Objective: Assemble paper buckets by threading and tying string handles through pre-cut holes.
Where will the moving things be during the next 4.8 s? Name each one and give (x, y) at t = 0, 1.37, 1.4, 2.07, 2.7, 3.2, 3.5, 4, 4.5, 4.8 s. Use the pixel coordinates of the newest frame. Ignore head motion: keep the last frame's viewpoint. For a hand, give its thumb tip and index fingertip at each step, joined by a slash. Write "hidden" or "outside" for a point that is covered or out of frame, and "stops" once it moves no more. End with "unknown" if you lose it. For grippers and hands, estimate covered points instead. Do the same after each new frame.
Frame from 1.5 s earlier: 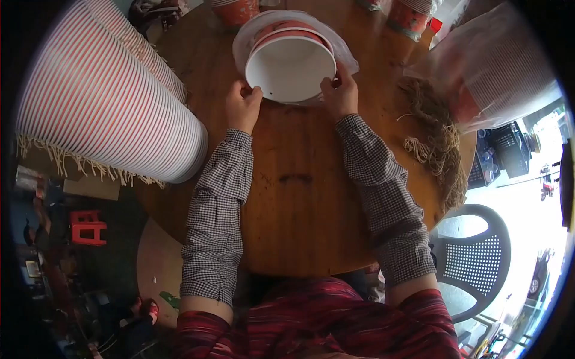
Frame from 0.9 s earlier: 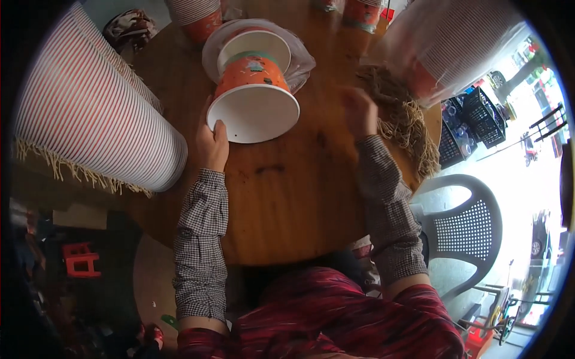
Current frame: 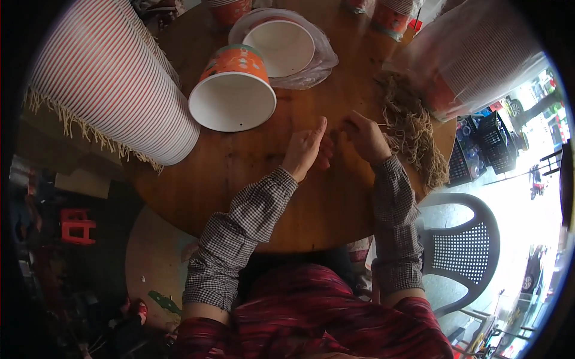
orange paper bucket: (233, 90) (233, 90) (233, 90) (233, 90) (233, 90) (233, 90) (233, 90) (225, 97) (248, 88) (250, 89)
piece of twine string: (361, 116) (333, 136) (329, 140) (334, 121) (332, 125) (335, 126) (344, 126) (339, 126) stops
left hand: (326, 118)/(330, 144) (284, 130)/(285, 136) (282, 131)/(282, 136) (273, 129)/(271, 125) (277, 124)/(273, 138) (277, 132)/(273, 128) (268, 129)/(260, 121) (267, 122)/(260, 112) (270, 133)/(267, 117) (272, 135)/(269, 117)
right hand: (345, 124)/(345, 125) (389, 102)/(389, 95) (372, 104)/(371, 97) (285, 132)/(288, 127) (288, 133)/(290, 131) (292, 132)/(293, 130) (300, 126)/(301, 126) (301, 113)/(298, 113) (288, 127)/(284, 128) (287, 126)/(284, 129)

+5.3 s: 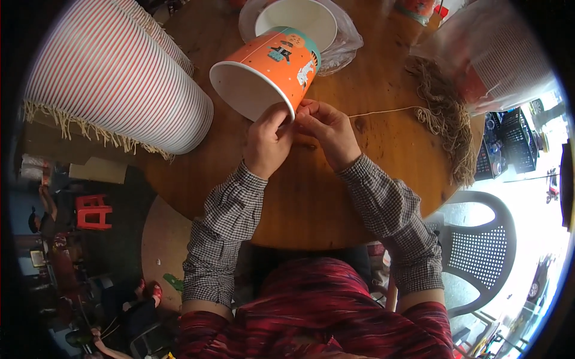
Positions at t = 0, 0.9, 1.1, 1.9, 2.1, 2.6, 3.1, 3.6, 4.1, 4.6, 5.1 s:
orange paper bucket: (266, 73) (245, 75) (241, 75) (250, 70) (257, 70) (241, 71) (245, 72) stops
piece of twine string: (361, 114) (346, 115) (343, 111) (365, 113) (361, 113) (350, 115) (310, 119) (312, 120) (311, 116) (307, 118) (302, 115)
left hand: (296, 118)/(295, 104) (290, 114)/(290, 110) (296, 115)/(295, 110) (296, 115)/(297, 109) (300, 118)/(300, 114) (283, 101)/(288, 101) (290, 105)/(294, 104) (293, 112)/(295, 104) (296, 115)/(290, 107) stops
right hand: (303, 117)/(302, 114) (296, 125)/(292, 101) (291, 128)/(286, 113) (313, 107)/(312, 102) (310, 105)/(308, 103) (294, 122)/(301, 101) (311, 109)/(313, 105) (316, 104)/(321, 104) (315, 106)/(320, 105) (313, 105)/(313, 106) (306, 116)/(305, 109)

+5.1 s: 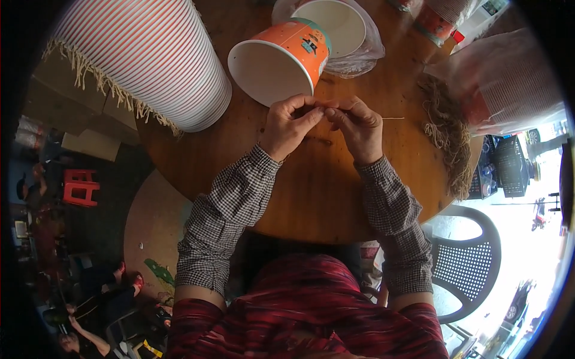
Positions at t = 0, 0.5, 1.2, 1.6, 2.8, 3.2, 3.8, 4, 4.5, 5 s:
orange paper bucket: (279, 61) (277, 59) (278, 57) (290, 63) (282, 65) (281, 66) (281, 69) (283, 68) stops
piece of twine string: (326, 110) (330, 114) (322, 104) (372, 117) (380, 117) (374, 118) (325, 109) (331, 105) (345, 133) (335, 139)
left hand: (322, 109)/(324, 106) (314, 104)/(314, 96) (310, 102)/(308, 104) (317, 105)/(322, 111) (326, 116)/(323, 111) (312, 102)/(321, 104) (317, 98)/(327, 98) (320, 102)/(328, 103) (324, 109)/(328, 112) (326, 113)/(333, 111)
right hand: (330, 112)/(330, 105) (342, 102)/(340, 100) (335, 112)/(335, 107) (325, 118)/(324, 112) (332, 113)/(330, 106) (325, 120)/(324, 112) (332, 115)/(332, 108) (341, 114)/(340, 106) (349, 109)/(347, 105) (333, 110)/(329, 107)

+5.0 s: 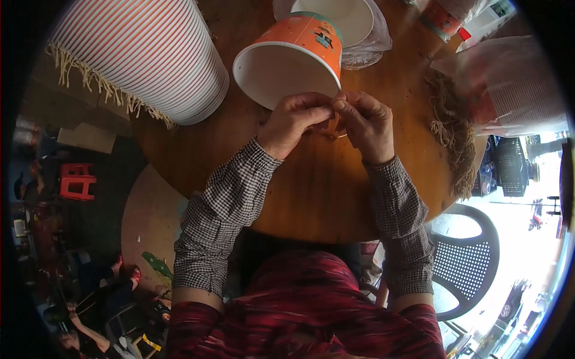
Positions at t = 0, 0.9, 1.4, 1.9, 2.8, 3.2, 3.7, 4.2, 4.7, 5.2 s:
piece of twine string: (340, 135) (338, 132) (334, 102) (334, 132) (329, 104) (354, 123) (336, 124) (337, 126) (333, 127) (329, 115)
left hand: (331, 107)/(339, 104) (325, 99)/(328, 100) (325, 102)/(324, 96) (322, 103)/(327, 97) (321, 100)/(330, 103) (322, 98)/(325, 99) (325, 105)/(327, 101) (328, 110)/(324, 108) (322, 105)/(317, 104) (325, 120)/(329, 122)
right hand: (338, 104)/(334, 100) (336, 106)/(338, 103) (336, 110)/(341, 107) (334, 110)/(339, 107) (334, 106)/(333, 104) (332, 113)/(333, 99) (342, 104)/(341, 99) (346, 99)/(345, 100) (347, 104)/(346, 106) (337, 115)/(334, 118)

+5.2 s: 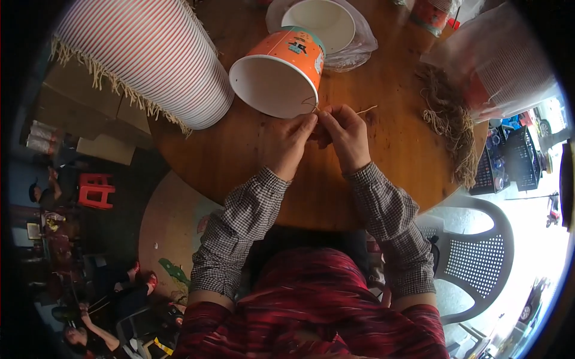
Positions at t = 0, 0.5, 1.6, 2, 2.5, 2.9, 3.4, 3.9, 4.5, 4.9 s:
orange paper bucket: (278, 73) (274, 72) (346, 81) (337, 136) (329, 219) (306, 211) stops
piece of twine string: (317, 111) (349, 125) (324, 185) (300, 226) (309, 263) (340, 230) (339, 290) (336, 279) (322, 274) (329, 272)
left hand: (313, 115)/(318, 118) (316, 109)/(324, 111) (327, 126)/(331, 128) (303, 143)/(308, 148) (270, 186)/(270, 188) (219, 147)/(219, 145) (321, 285)/(339, 266) (322, 294)/(320, 289) (308, 300)/(307, 299) (289, 303)/(293, 288)
right hand: (324, 111)/(323, 114) (328, 143)/(328, 145) (328, 232)/(326, 227) (304, 285)/(302, 279) (336, 345)/(328, 331) (469, 226)/(458, 207) (392, 283)/(370, 281) (364, 259)/(355, 248) (319, 299)/(319, 290) (329, 296)/(328, 293)

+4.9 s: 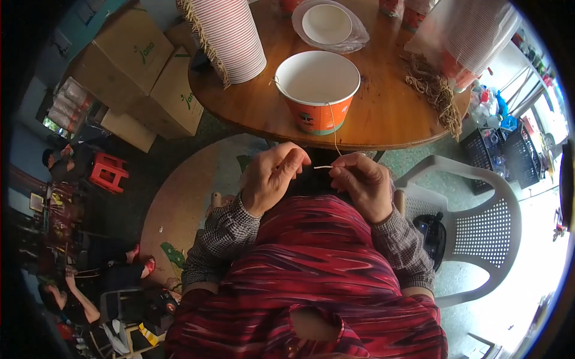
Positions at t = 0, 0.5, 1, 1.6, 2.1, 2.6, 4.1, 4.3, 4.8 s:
orange paper bucket: (317, 91) (317, 91) (317, 91) (321, 92) (320, 87) (312, 109) (320, 85) (319, 85) (313, 91)
piece of twine string: (335, 137) (333, 138) (329, 113) (351, 51) (299, 42) (218, 96) (296, 96) (296, 96) (303, 92)
left hand: (301, 151)/(304, 161) (322, 165)/(315, 162) (300, 141)/(299, 136) (273, 81)/(277, 84) (250, 52)/(262, 49) (264, 86)/(261, 84) (275, 75)/(276, 74) (271, 72)/(275, 74) (263, 68)/(266, 69)
right hand: (337, 171)/(336, 168) (333, 174)/(334, 167) (345, 130)/(341, 126) (397, 2)/(390, 2) outside (146, 74)/(135, 92) (313, 98)/(314, 94) (313, 99)/(314, 95) (320, 72)/(320, 69)

